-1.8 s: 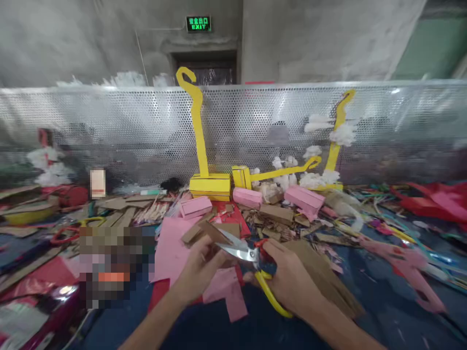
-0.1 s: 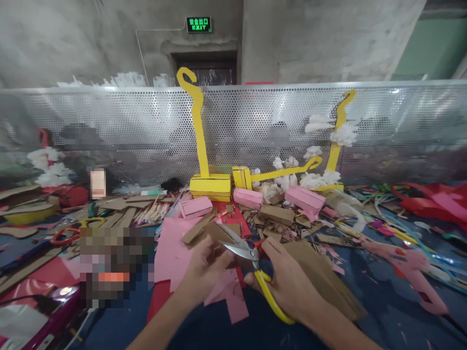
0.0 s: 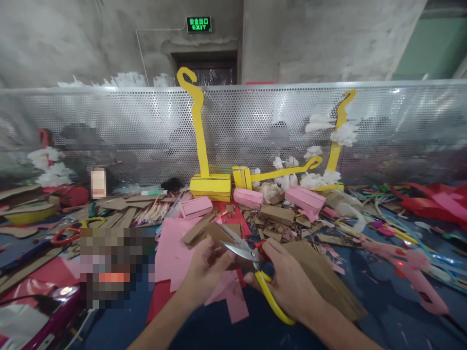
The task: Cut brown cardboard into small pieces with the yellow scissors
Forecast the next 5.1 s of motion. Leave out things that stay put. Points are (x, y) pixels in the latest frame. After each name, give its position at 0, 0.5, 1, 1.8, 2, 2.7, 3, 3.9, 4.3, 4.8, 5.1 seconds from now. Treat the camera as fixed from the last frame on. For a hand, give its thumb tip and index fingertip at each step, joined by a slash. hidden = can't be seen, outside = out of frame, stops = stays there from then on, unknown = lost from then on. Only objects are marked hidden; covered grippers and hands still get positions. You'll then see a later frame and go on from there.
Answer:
yellow and red handled scissors: (258, 266) (259, 266) (261, 271) (258, 269) (257, 269) (247, 280) (245, 279) (242, 282) (243, 277) stops
brown cardboard strip: (225, 242) (227, 245) (229, 245) (223, 246) (221, 242) (228, 249) (225, 248) (221, 253) stops
left hand: (238, 252)/(237, 239) (236, 250)/(237, 238) (239, 252)/(238, 239) (219, 236)/(225, 228) (218, 233)/(223, 236) (225, 237)/(227, 244) (225, 237)/(226, 241) (223, 239)/(227, 240) stops
right hand: (249, 271)/(263, 267) (247, 271)/(267, 270) (245, 281)/(269, 277) unknown

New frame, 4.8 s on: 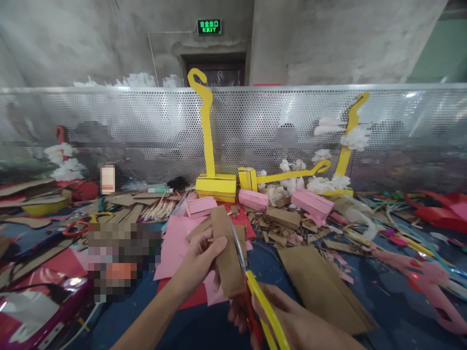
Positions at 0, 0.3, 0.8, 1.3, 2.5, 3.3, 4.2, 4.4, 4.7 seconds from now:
yellow and red handled scissors: (250, 277) (248, 277) (248, 277) (247, 281) (246, 279) (258, 269) (274, 250) (269, 257) (259, 262)
brown cardboard strip: (227, 252) (227, 252) (227, 250) (227, 251) (228, 256) (237, 264) (221, 232) (219, 230) (215, 228)
left hand: (228, 238)/(230, 240) (227, 238)/(232, 240) (229, 236)/(234, 237) (230, 237)/(235, 235) (232, 242)/(238, 241) (239, 251)/(245, 252) (224, 231)/(222, 236) (219, 227)/(214, 236) (216, 225)/(216, 222)
right hand: (253, 298)/(235, 312) (252, 299)/(235, 310) (248, 298)/(234, 305) (246, 309)/(233, 312) (245, 302)/(230, 308) (253, 271)/(239, 281) (264, 253)/(264, 244) (259, 262)/(262, 250) (262, 274)/(260, 257)

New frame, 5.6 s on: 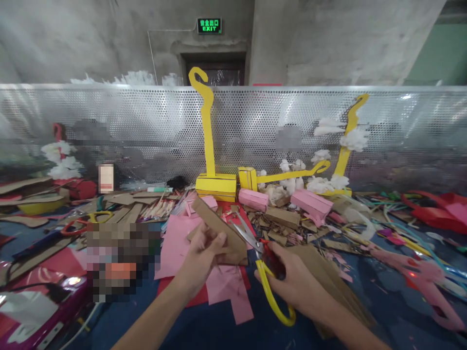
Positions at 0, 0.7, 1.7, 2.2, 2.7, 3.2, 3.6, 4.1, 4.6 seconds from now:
yellow and red handled scissors: (263, 259) (259, 265) (258, 266) (257, 266) (264, 259) (262, 263) stops
left hand: (227, 234)/(221, 217) (227, 236)/(220, 216) (230, 238)/(225, 225) (228, 236)/(223, 224) (227, 234)/(222, 222) (230, 238)/(227, 227) (231, 239)/(228, 228) (230, 239)/(228, 228) (242, 249)/(237, 238)
right hand: (260, 271)/(265, 263) (266, 278)/(261, 258) (260, 280)/(265, 273) (258, 281)/(266, 278) (260, 274)/(268, 259) (260, 271)/(267, 261) (257, 273)/(272, 270) (257, 269)/(274, 271) (259, 271)/(271, 266)

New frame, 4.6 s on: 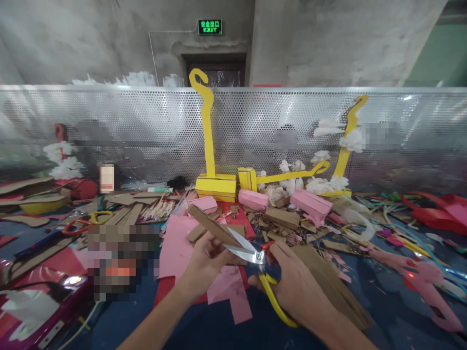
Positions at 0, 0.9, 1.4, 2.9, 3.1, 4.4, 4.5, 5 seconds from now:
right hand: (258, 272)/(270, 266) (259, 269)/(270, 264) (256, 270)/(272, 272) (258, 268)/(273, 269) (257, 269)/(274, 272) (252, 276)/(272, 280) (253, 274)/(271, 276) (255, 274)/(267, 260)

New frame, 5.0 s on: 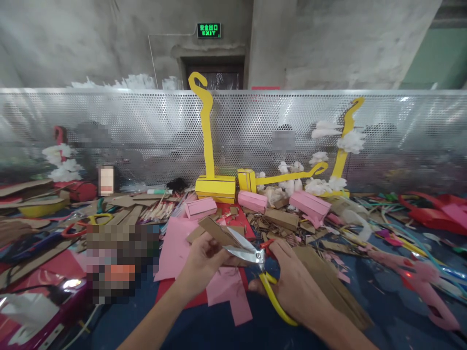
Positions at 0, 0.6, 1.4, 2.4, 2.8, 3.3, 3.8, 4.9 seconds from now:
yellow and red handled scissors: (263, 266) (264, 267) (262, 269) (262, 277) (261, 276) stops
brown cardboard strip: (223, 239) (223, 240) (225, 244) (228, 250) (229, 250) (229, 252) (230, 255) (233, 261)
left hand: (236, 247)/(234, 238) (236, 248)/(234, 237) (238, 256)/(236, 245) (239, 260)/(235, 254) (245, 265)/(242, 255) (240, 264)/(237, 254) (246, 267)/(247, 256) (248, 271)/(248, 266)
right hand: (255, 275)/(266, 261) (255, 272)/(274, 272) (254, 278)/(267, 271) (249, 286)/(272, 284) (249, 283)/(267, 278) (247, 288)/(269, 288) (250, 279)/(264, 273) (249, 280)/(264, 276)

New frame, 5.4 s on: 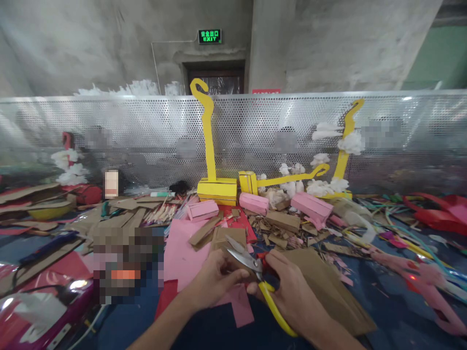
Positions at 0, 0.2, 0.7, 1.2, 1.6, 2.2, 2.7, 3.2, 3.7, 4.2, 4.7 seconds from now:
yellow and red handled scissors: (261, 274) (260, 273) (262, 273) (269, 264) (279, 246) (285, 244) (279, 243) (266, 259) (267, 258) (271, 251) (267, 260)
brown cardboard strip: (235, 262) (235, 263) (235, 263) (239, 255) (230, 250) (228, 251) (228, 240) (235, 261) (239, 261) (233, 256) (240, 261)
right hand: (250, 282)/(267, 281) (252, 280)/(261, 264) (251, 277)/(271, 280) (259, 263)/(267, 260) (274, 250)/(282, 245) (289, 247)/(286, 241) (293, 248)/(286, 231) (274, 258)/(266, 245) (276, 260)/(268, 247) (287, 260)/(276, 240) (274, 263)/(267, 248)

